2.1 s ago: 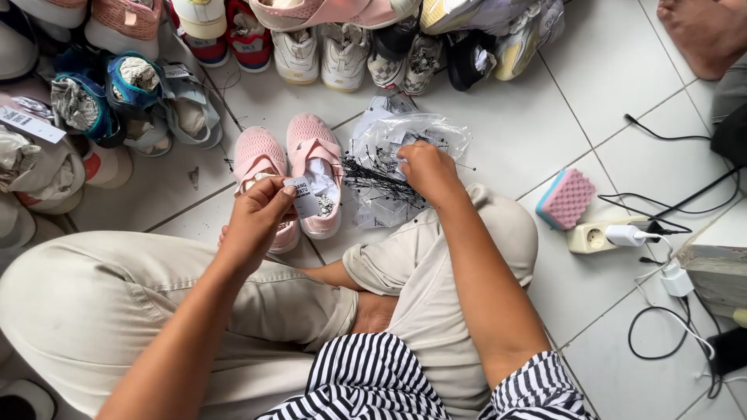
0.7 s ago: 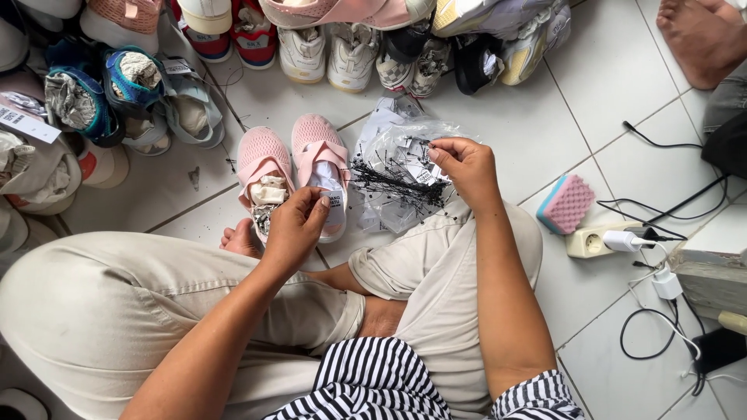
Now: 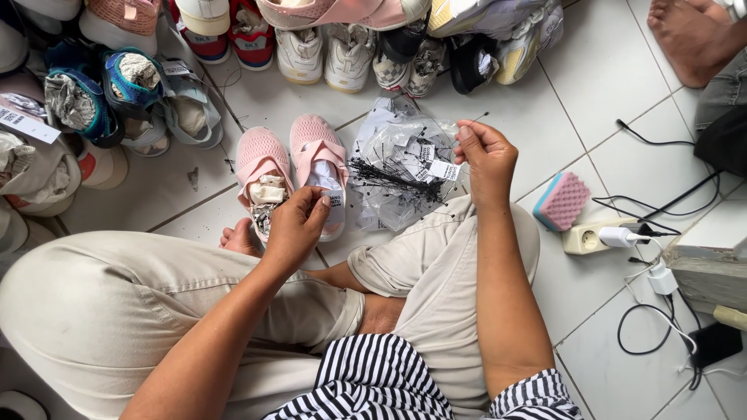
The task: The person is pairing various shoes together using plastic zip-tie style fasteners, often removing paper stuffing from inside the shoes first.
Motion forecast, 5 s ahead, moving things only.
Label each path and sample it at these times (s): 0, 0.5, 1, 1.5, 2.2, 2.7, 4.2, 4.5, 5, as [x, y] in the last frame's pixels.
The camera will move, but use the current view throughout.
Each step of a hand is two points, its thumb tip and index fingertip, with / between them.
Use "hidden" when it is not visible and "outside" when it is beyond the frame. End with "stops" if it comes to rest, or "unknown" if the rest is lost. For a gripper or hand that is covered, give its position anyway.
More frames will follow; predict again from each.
white paper tag: [330, 198] [343, 227] [329, 251] [339, 251] [339, 224] [339, 231] stops
black plastic loop fastener: [469, 124] [365, 226] [337, 248] [354, 231] [349, 227] [344, 230] [342, 227] [343, 234] [339, 227]
left hand: [324, 201]/[328, 200] [331, 211]/[339, 210] [326, 232]/[330, 238] [337, 236]/[339, 240] [332, 231]/[336, 222] [335, 238]/[331, 230] [334, 234]/[335, 229] [338, 239]/[338, 233] [336, 224]/[339, 220]
right hand: [465, 128]/[463, 121] [376, 227]/[372, 225] [344, 254]/[345, 250] [372, 221]/[356, 215] [359, 230]/[358, 222] [350, 232]/[352, 233] [347, 231]/[350, 223] [347, 234]/[350, 228] [341, 237]/[344, 224]

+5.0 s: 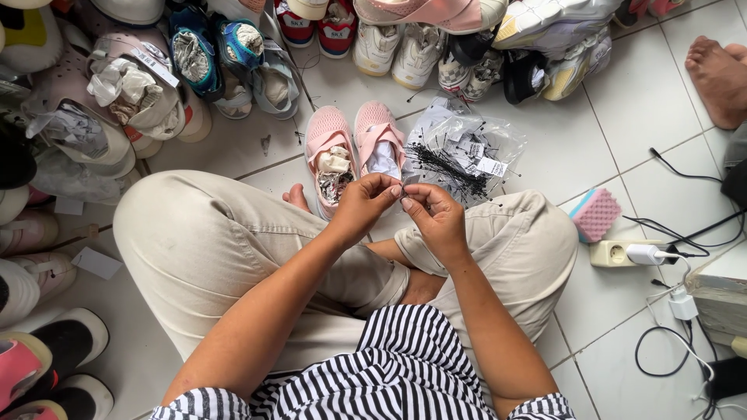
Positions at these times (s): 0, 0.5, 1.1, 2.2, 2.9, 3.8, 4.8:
white paper tag: [400, 194] [406, 203] [397, 210] hidden [397, 219] [402, 185] [384, 128]
black plastic loop fastener: [403, 190] [409, 184] [400, 193] [397, 197] [392, 196] [389, 139] [387, 151]
left hand: [399, 188]/[401, 186] [400, 189]/[401, 191] [376, 167]/[376, 168] [373, 173]/[377, 175] [386, 177]/[389, 177] [386, 126]/[388, 124] [377, 143]/[370, 135]
right hand: [406, 197]/[409, 187] [422, 186]/[416, 172] [413, 193]/[406, 195] [425, 195]/[425, 180] [398, 200]/[394, 197] [391, 144]/[388, 147] [390, 154]/[394, 165]

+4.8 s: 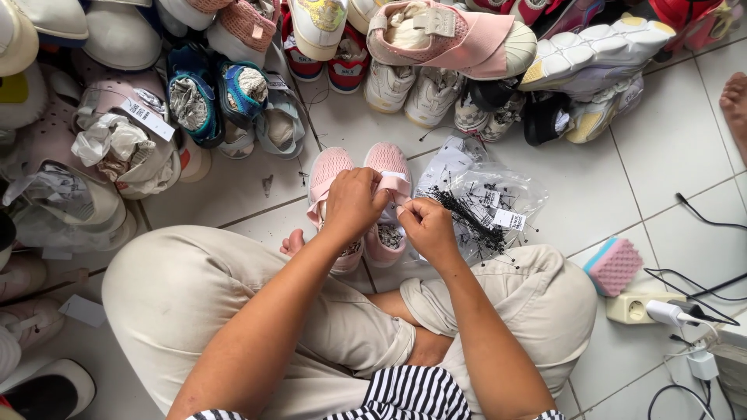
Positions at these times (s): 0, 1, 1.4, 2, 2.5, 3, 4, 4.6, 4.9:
white paper tag: [393, 177] [395, 179] [401, 185] [403, 184] [406, 189] [404, 185] stops
black plastic loop fastener: [396, 203] [395, 194] [406, 193] [409, 187] [408, 190] [407, 191] [407, 193] stops
left hand: [385, 193]/[378, 184] [381, 180]/[383, 179] [390, 184]/[399, 182] [397, 189]/[404, 191] [401, 193]/[403, 185] stops
right hand: [399, 209]/[403, 220] [404, 200]/[400, 202] [415, 198]/[413, 196] [418, 197]/[415, 184] [413, 196]/[415, 189] [413, 198]/[413, 188] [408, 199]/[410, 189] [405, 200]/[408, 190] [413, 198]/[409, 194]

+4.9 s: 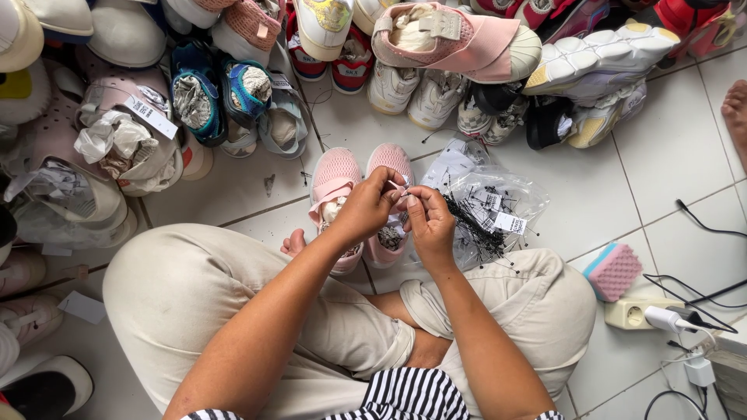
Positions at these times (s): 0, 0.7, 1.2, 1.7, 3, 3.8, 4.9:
white paper tag: [401, 180] [398, 180] [396, 180] [395, 180] [396, 178] [387, 214] hidden
left hand: [398, 192]/[403, 182] [403, 197]/[404, 189] [401, 193]/[396, 198] [399, 193]/[392, 200] [396, 191]/[394, 199] [344, 222]/[318, 192] [338, 211]/[324, 184]
right hand: [413, 197]/[409, 192] [417, 197]/[410, 200] [413, 194]/[410, 193] [408, 195]/[406, 195] [404, 193]/[405, 192] [389, 227]/[401, 213] [434, 172]/[432, 161]

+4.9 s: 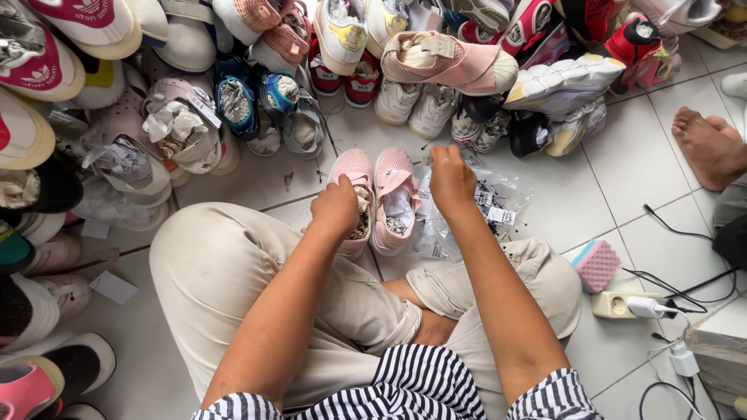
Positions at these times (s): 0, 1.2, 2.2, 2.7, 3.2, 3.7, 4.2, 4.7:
pink knit cross-strap shoe: [355, 190] [356, 196] outside outside outside stops
pink knit cross-strap shoe: [394, 199] [398, 197] outside outside outside stops
pink slip-on with cream shell toe: [449, 63] [449, 63] [449, 63] [449, 63] [449, 63] [449, 63] [455, 66] [440, 95]
left hand: [351, 205]/[339, 181] [354, 230]/[334, 202] outside outside [333, 112]/[335, 80] [394, 130]/[405, 103] [404, 82]/[405, 56] [417, 123]/[398, 107]
right hand: [436, 168]/[434, 158] [383, 255]/[395, 230] [293, 23]/outside [283, 45]/outside [332, 95]/[344, 51] [488, 140]/[493, 124] [520, 106]/[539, 87] [530, 110]/[550, 79]

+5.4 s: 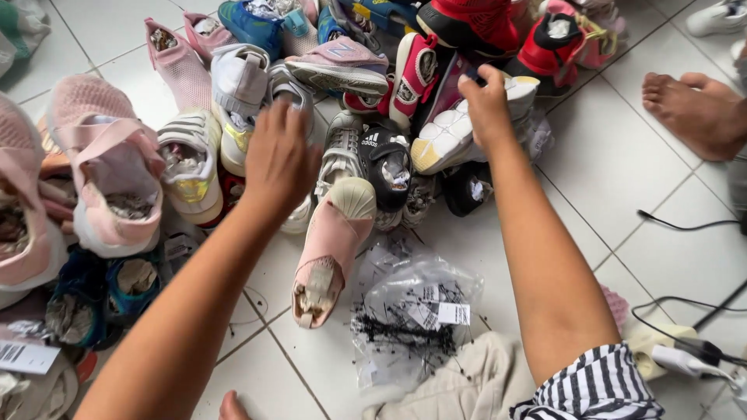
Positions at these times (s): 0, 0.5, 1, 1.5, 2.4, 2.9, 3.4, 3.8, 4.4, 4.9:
pink slip-on with cream shell toe: [334, 250] [334, 250] [334, 250] [334, 250] [334, 250] [338, 239] [328, 226] [331, 170] [338, 157] [257, 265]
light pink and lavender sneaker: [338, 66] [357, 80] [265, 301] [286, 380] [280, 378] [271, 384] [286, 346] [294, 355] [300, 351] [270, 366]
magenta and blue sneaker: [449, 87] [442, 85] [457, 120] [325, 387] [341, 359] stops
left hand: [310, 142]/[301, 113] [329, 92]/[340, 45] [269, 311]/[228, 265] [282, 355]/[292, 356] [253, 372]/[261, 328] [273, 389]/[251, 339] [269, 344]/[270, 314] [280, 329]/[281, 313] [294, 338]/[295, 322] [258, 329]/[259, 299]
right hand: [462, 77]/[479, 67] [425, 90]/[470, 71] [437, 150]/[471, 124] [336, 403]/[331, 409] [354, 378]/[335, 387] [298, 289]/[353, 262] [329, 278]/[340, 258] [358, 196]/[351, 180] [325, 220]/[346, 207] [259, 333]/[278, 325]

